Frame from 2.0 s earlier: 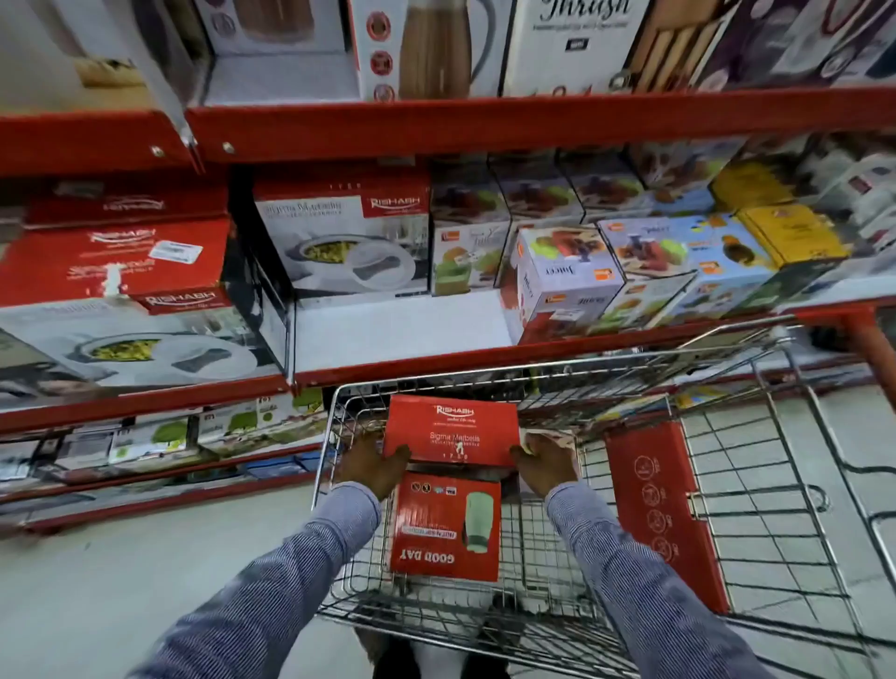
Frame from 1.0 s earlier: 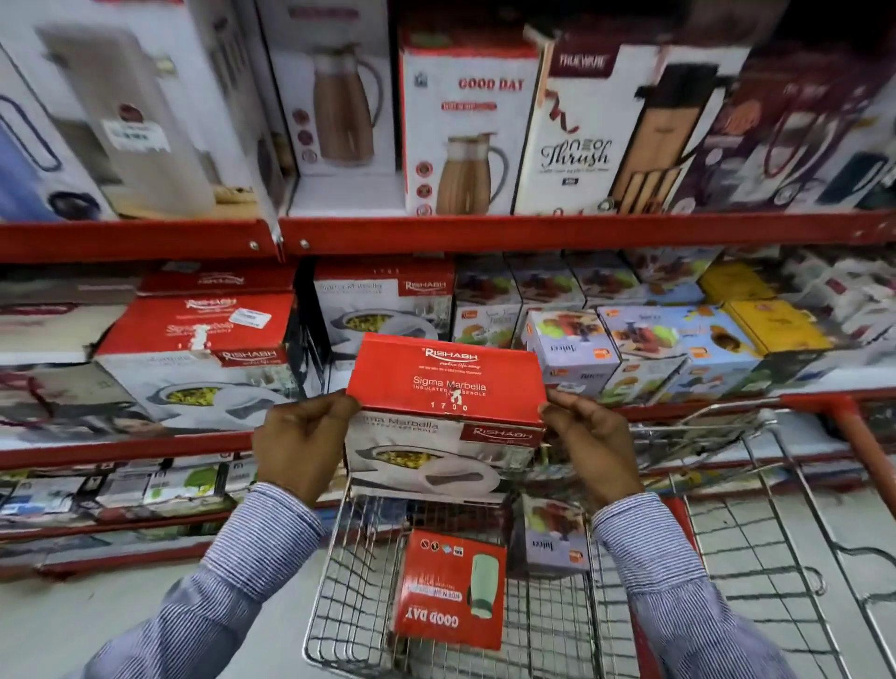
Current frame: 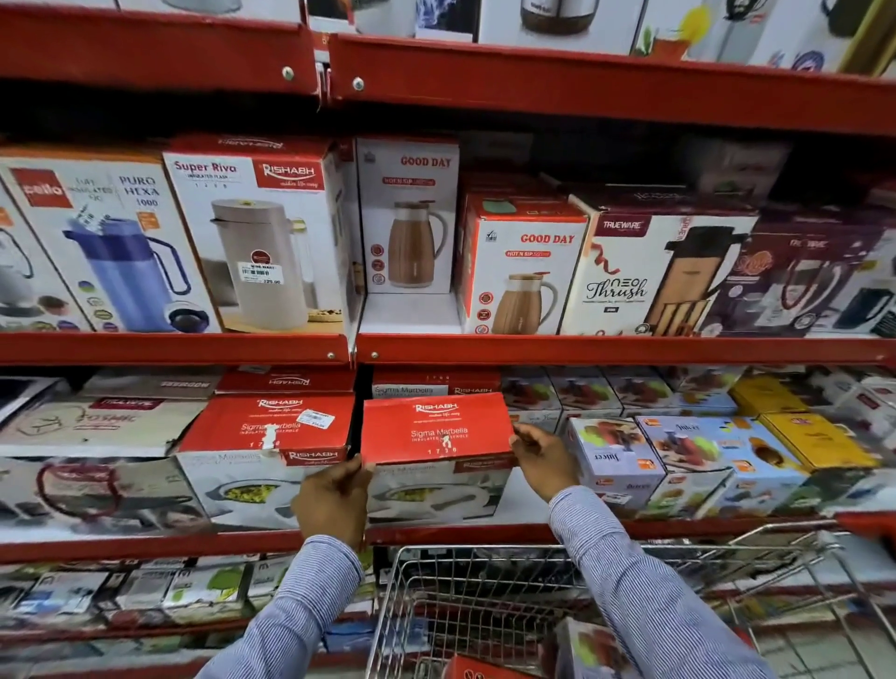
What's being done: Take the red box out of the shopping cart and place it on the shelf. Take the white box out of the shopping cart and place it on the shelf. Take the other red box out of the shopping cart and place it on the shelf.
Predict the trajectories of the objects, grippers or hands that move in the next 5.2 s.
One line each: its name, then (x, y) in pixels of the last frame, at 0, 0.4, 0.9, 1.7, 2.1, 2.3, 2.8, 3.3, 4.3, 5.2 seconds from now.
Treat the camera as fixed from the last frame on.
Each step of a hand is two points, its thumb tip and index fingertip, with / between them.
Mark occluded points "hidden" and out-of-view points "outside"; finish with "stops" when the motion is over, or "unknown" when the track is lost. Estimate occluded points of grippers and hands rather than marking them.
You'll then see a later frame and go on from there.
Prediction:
red and white Rishabh casserole box: (435, 454) (430, 453) (412, 450) stops
white juicer box: (594, 652) (594, 652) (594, 652) (609, 666) (632, 627) (622, 599) (561, 494) (544, 470) (537, 465) (542, 451)
red-topped Good Day flask box: (487, 671) (487, 671) (487, 671) (487, 671) (487, 671) (487, 671) (487, 671) (487, 671) (487, 671) (522, 646)
left hand: (374, 467)/(362, 462) (388, 474)/(370, 457) (540, 561)/(509, 508) outside (632, 635)/(629, 642) (612, 596)/(606, 597) (566, 508)/(539, 480) (538, 498)/(517, 464) (534, 503)/(514, 478) (482, 632)/(488, 630)
right hand: (511, 439)/(509, 428) (504, 453)/(506, 420) (597, 543)/(596, 514) outside (681, 620)/(669, 611) (673, 589)/(669, 581) (621, 495)/(615, 479) (603, 480)/(595, 461) (595, 513)/(586, 477) (591, 622)/(570, 638)

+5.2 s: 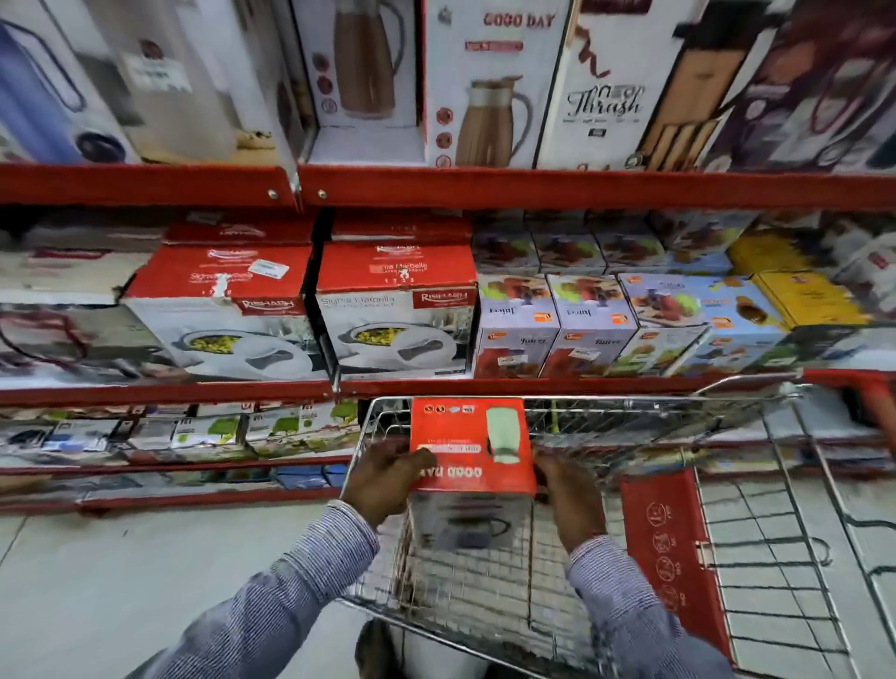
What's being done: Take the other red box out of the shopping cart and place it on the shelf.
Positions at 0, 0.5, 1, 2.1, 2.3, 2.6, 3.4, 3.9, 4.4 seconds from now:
red-topped Good Day flask box: (470, 469) (431, 229) outside (318, 1) (325, 9) (331, 19) (337, 33) stops
left hand: (431, 456)/(437, 455) (354, 146)/(334, 145) outside outside outside (287, 9)/outside (284, 91)/(271, 65) (309, 262)/(301, 250) (333, 292)/(311, 283)
right hand: (535, 450)/(516, 464) (557, 159)/(543, 140) outside outside outside outside outside (472, 200)/(469, 190) (465, 286)/(454, 297)

